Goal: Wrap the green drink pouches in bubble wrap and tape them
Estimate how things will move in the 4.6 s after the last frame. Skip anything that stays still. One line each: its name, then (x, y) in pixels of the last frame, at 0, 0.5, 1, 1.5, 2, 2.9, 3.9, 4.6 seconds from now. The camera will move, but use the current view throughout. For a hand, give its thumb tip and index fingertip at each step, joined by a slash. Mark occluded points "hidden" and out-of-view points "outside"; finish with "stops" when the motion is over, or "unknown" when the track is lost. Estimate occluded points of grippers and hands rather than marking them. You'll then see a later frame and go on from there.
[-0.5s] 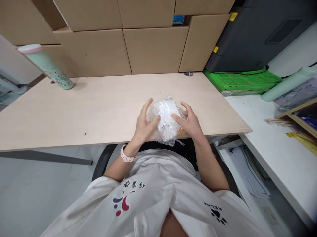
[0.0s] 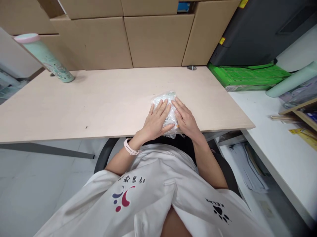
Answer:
clear bubble wrap sheet: (165, 113) (170, 113) (178, 95) (181, 103) (166, 103) (194, 105) (191, 106) (191, 106)
green and white drink pouch: (165, 112) (170, 112) (170, 111) (173, 113) (151, 115) (183, 112) (156, 112) (153, 118)
left hand: (174, 125)/(172, 105) (157, 126)/(166, 108) (152, 115)/(147, 106) (163, 118)/(165, 111) (128, 107)/(116, 97) (143, 119)/(146, 117) (139, 124)/(142, 122) (141, 134)/(144, 115)
right hand: (175, 112)/(170, 101) (186, 108)/(181, 103) (172, 121)/(157, 119) (187, 115)/(184, 109) (158, 132)/(149, 120) (203, 114)/(199, 112) (162, 112)/(160, 107) (151, 140)/(152, 123)

